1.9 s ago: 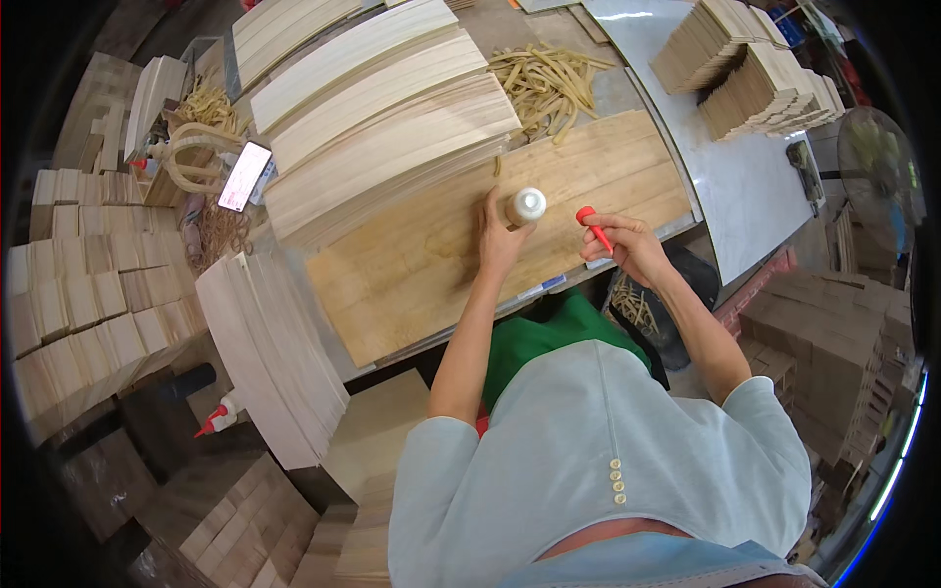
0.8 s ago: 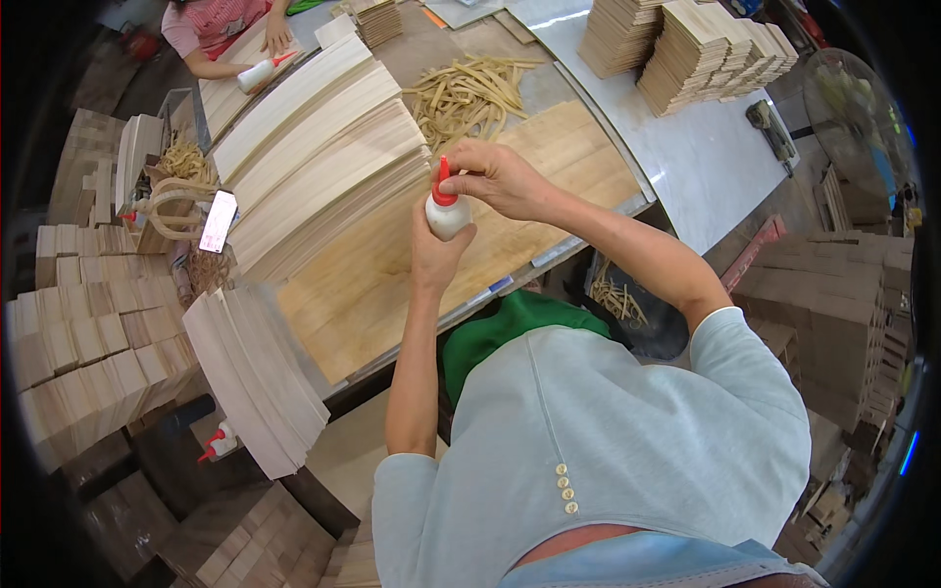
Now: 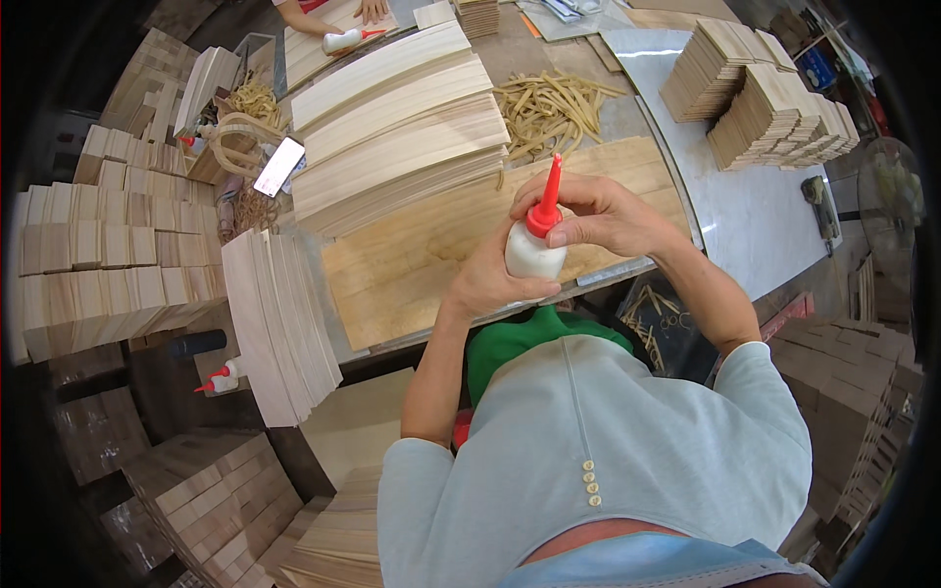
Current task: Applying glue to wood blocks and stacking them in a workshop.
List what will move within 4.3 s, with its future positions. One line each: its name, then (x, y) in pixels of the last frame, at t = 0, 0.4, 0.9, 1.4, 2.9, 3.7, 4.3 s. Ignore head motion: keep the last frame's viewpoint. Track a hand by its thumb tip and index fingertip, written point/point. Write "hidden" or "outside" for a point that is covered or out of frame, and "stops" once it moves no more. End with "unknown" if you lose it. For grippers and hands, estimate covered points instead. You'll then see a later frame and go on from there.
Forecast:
white glue bottle: (535, 251) (518, 225) (509, 240) (491, 263) (350, 273) (390, 263) hidden
red nozzle cap: (545, 210) (531, 189) (512, 215) (499, 227) (324, 273) (359, 264) hidden
left hand: (555, 285)/(548, 223) (557, 238)/(521, 194) (554, 251)/(518, 207) (518, 279)/(491, 241) (354, 266)/(332, 261) (497, 244)/(478, 234) (755, 77)/(743, 81)
right hand: (545, 243)/(522, 216) (521, 216)/(516, 190) (512, 229)/(505, 203) (470, 269)/(466, 245) (535, 354)/(536, 351) (694, 221)/(682, 223) (784, 132)/(767, 136)

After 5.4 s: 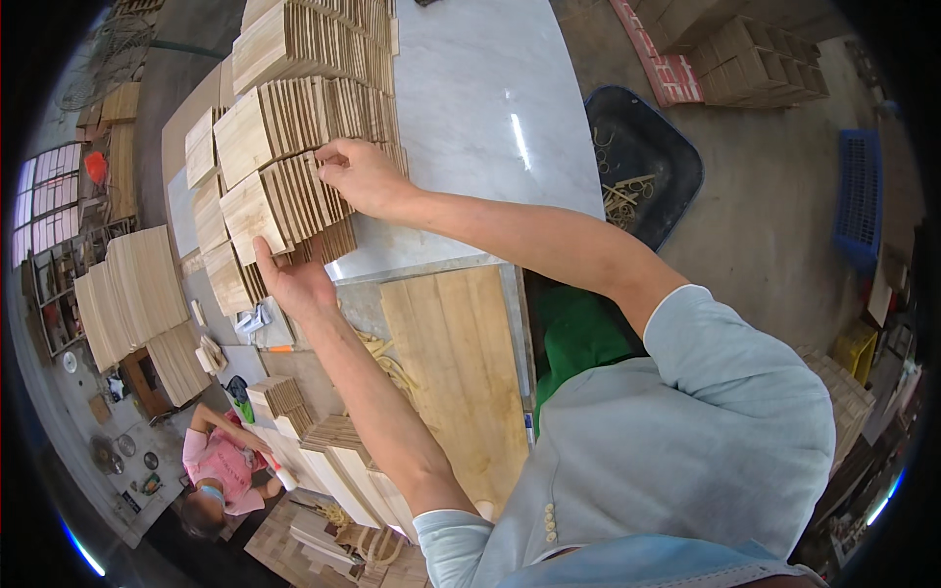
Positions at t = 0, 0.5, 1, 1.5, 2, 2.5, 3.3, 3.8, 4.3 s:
thick stack of square wood blocks: (273, 209) (270, 210) (263, 219) (294, 271) (325, 298) (347, 274) (336, 259) (418, 348) (449, 369)
thin stack of square wood blocks: hidden hidden hidden (295, 192) (295, 192) (298, 193) (295, 190) (362, 268) (384, 289)
left hand: (255, 242)/(264, 223) (256, 240)/(264, 224) (252, 251)/(259, 234) (293, 314)/(289, 282) (324, 334)/(317, 304) (328, 310)/(301, 262) (319, 292)/(291, 242) (415, 379)/(381, 326) (449, 394)/(412, 345)
right hand: (322, 171)/(322, 160) (310, 186)/(312, 170) (303, 200)/(302, 179) (343, 253)/(326, 231) (362, 265)/(348, 255) (311, 197)/(339, 192) (323, 193)/(338, 197) (390, 262)/(385, 235) (407, 270)/(393, 251)

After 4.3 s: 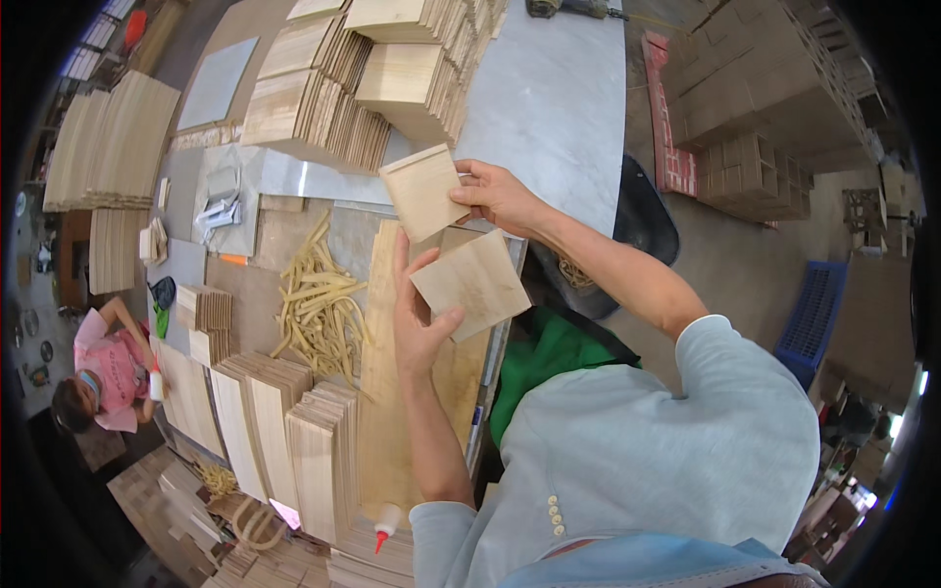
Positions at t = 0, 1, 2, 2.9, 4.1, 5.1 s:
thick stack of square wood blocks: (470, 285) (457, 426) (447, 440) (418, 430) (407, 437) (407, 437)
thin stack of square wood blocks: (426, 193) (385, 329) (379, 330) (409, 314) (391, 340) (393, 341)
left hand: (463, 311)/(436, 252) (453, 445)/(432, 428) (444, 458)/(427, 438) (415, 445)/(389, 447) (463, 415)/(398, 414) (414, 441)/(386, 451)
right hand: (453, 188)/(439, 173) (389, 319)/(388, 310) (397, 350)/(374, 314) (410, 311)/(405, 325) (389, 337)/(390, 327) (395, 328)/(391, 315)

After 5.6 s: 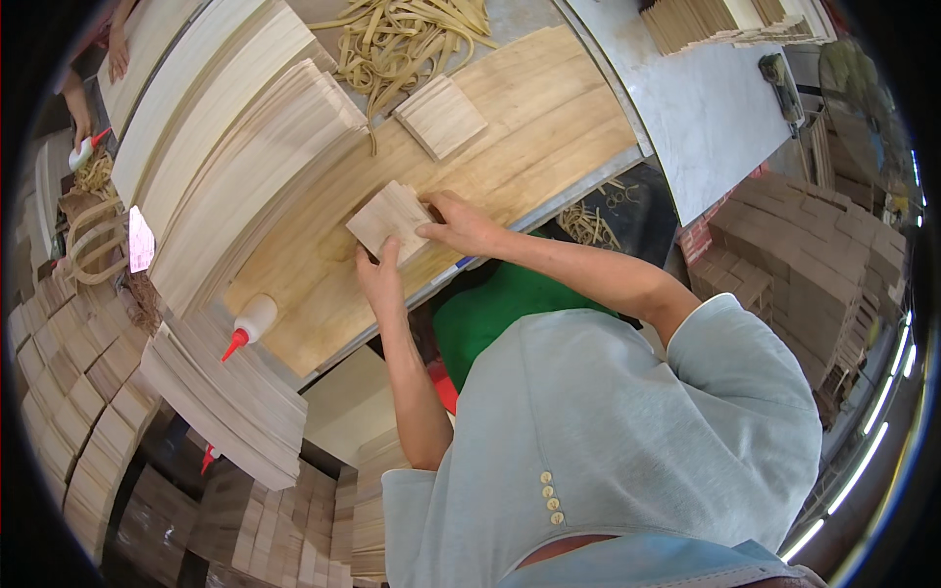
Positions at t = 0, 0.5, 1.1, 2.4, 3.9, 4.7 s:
thick stack of square wood blocks: (391, 223) (455, 215) (493, 203) (455, 135) (467, 143) (475, 158)
left hand: (393, 238)/(375, 227) (456, 247)/(445, 209) (473, 226)/(450, 209) (466, 167)/(430, 159) (469, 178)/(431, 167) (480, 197)/(440, 183)
right hand: (420, 230)/(424, 197) (498, 176)/(477, 191) (502, 211)/(498, 154) (477, 147)/(484, 108) (486, 156)/(497, 120) (494, 172)/(503, 138)

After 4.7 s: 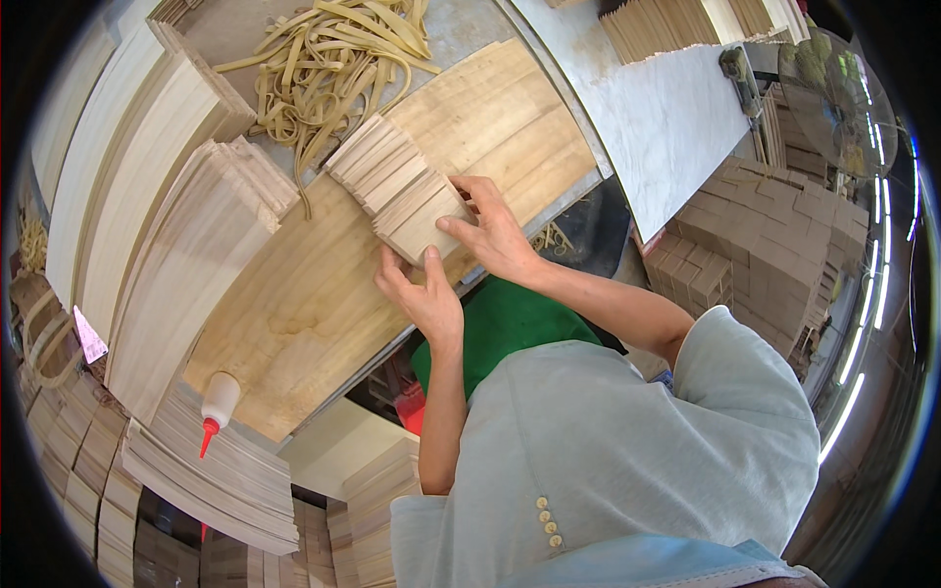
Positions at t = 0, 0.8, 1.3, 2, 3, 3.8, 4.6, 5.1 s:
thick stack of square wood blocks: (423, 219) (482, 218) (487, 223) (503, 221) (499, 204) (506, 221) (490, 229) (472, 244)
left hand: (431, 251)/(385, 239) (411, 237)/(380, 237) (406, 231)/(377, 232) (404, 239)/(380, 242) (401, 253)/(390, 248) (420, 202)/(412, 193) (460, 250)/(458, 232) (435, 263)/(433, 255)
right hand: (444, 223)/(451, 181) (504, 209)/(494, 185) (521, 231)/(502, 187) (538, 198)/(497, 182) (531, 182)/(494, 169) (539, 201)/(503, 185) (523, 206)/(485, 188) (505, 224)/(477, 206)

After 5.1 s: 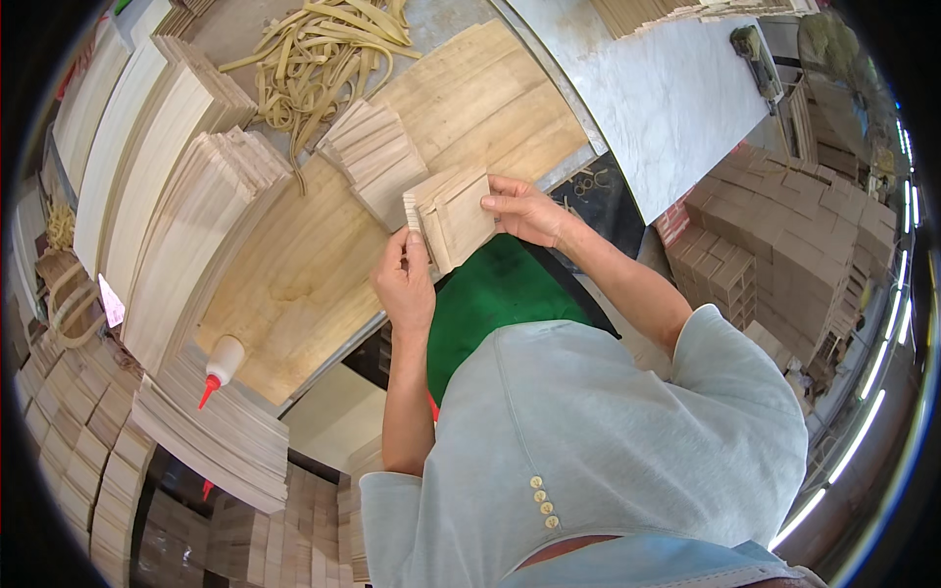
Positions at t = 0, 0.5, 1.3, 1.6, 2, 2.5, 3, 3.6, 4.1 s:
thick stack of square wood blocks: (451, 218) (462, 219) (493, 215) (483, 211) (477, 214) (447, 215) (426, 211) (434, 226) (433, 221)
left hand: (412, 235)/(414, 228) (400, 240)/(404, 223) (406, 222)/(397, 204) (413, 191)/(408, 174) (392, 205)/(377, 188) (440, 250)/(410, 229) (422, 246)/(386, 227) (435, 261)/(395, 242) (438, 255)/(405, 236)
right hand: (484, 199)/(462, 182) (489, 196)/(466, 184) (516, 188)/(493, 185) (508, 186)/(488, 179) (502, 189)/(482, 180) (475, 202)/(468, 179) (453, 205)/(451, 182) (459, 218)/(458, 196) (458, 213)/(459, 187)

